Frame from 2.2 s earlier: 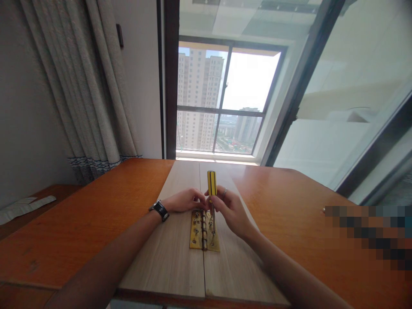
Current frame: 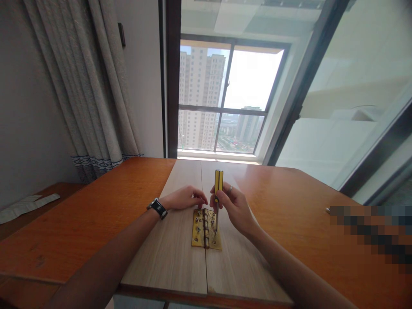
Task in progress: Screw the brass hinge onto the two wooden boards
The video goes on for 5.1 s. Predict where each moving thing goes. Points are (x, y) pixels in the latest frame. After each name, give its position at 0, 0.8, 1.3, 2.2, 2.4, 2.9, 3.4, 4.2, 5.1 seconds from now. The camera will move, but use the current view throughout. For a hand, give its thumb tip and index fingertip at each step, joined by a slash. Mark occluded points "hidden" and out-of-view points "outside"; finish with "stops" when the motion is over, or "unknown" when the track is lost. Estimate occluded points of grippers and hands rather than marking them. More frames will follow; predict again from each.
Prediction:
yellow and black screwdriver: (218, 193) (221, 196) (222, 199) (223, 197) (222, 199) (221, 201) (220, 204) (217, 198) (215, 198)
left hand: (205, 203)/(206, 209) (208, 204)/(207, 209) (205, 202)/(207, 205) (204, 199)/(209, 202) (204, 199)/(209, 202) (204, 200)/(207, 203) (205, 195)/(205, 201) (207, 183)/(213, 188) (213, 194)/(218, 201)
right hand: (216, 190)/(212, 197) (220, 189)/(215, 194) (222, 189)/(212, 191) (228, 182)/(217, 189) (226, 182)/(214, 194) (228, 188)/(215, 191) (228, 187)/(216, 201) (217, 203)/(208, 198) (212, 205)/(208, 206)

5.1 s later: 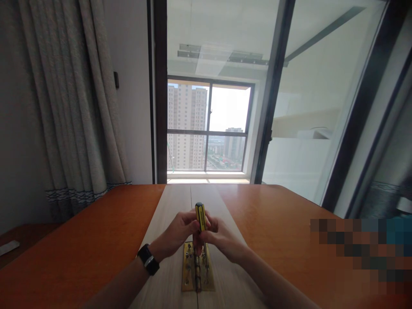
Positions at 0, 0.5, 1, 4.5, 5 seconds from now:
left hand: (200, 225)/(207, 231) (203, 235)/(206, 234) (199, 222)/(211, 225) (192, 220)/(204, 226) (191, 220)/(204, 227)

